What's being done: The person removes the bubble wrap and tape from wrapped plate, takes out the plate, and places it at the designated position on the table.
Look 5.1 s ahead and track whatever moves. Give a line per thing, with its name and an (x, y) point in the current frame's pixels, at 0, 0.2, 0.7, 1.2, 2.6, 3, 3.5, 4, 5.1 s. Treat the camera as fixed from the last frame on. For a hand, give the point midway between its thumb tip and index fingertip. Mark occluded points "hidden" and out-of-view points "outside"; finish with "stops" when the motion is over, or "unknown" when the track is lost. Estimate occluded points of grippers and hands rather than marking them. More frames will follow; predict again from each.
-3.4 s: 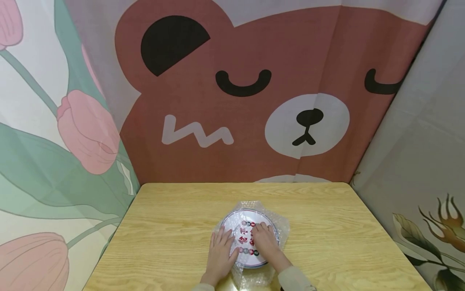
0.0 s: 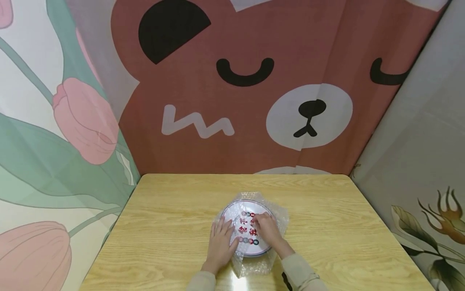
right hand: (257, 224) (257, 224) (257, 224) (257, 225) (261, 227) (263, 229) (265, 229) (268, 230) (275, 233)

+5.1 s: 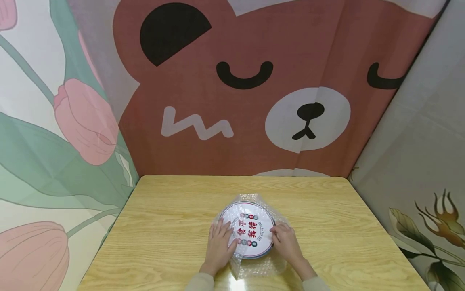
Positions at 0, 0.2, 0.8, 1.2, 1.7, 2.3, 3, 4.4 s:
right hand: (274, 234) (275, 235) (278, 235) (281, 236) (286, 238) (290, 240) (292, 242) (291, 247)

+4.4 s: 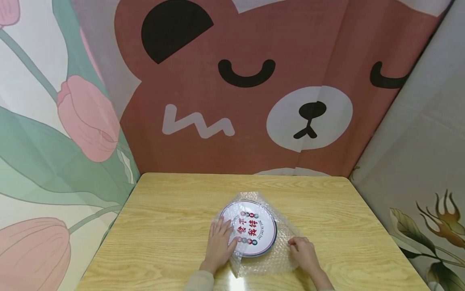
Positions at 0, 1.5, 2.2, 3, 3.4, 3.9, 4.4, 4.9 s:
right hand: (292, 246) (292, 241) (292, 235) (289, 230) (288, 229) (284, 227) (281, 227) (280, 226)

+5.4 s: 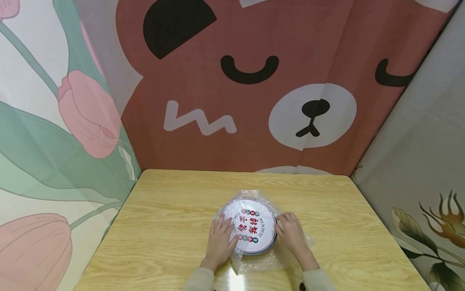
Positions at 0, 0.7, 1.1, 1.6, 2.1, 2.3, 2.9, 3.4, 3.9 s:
right hand: (279, 223) (277, 222) (275, 222) (274, 220) (272, 220) stops

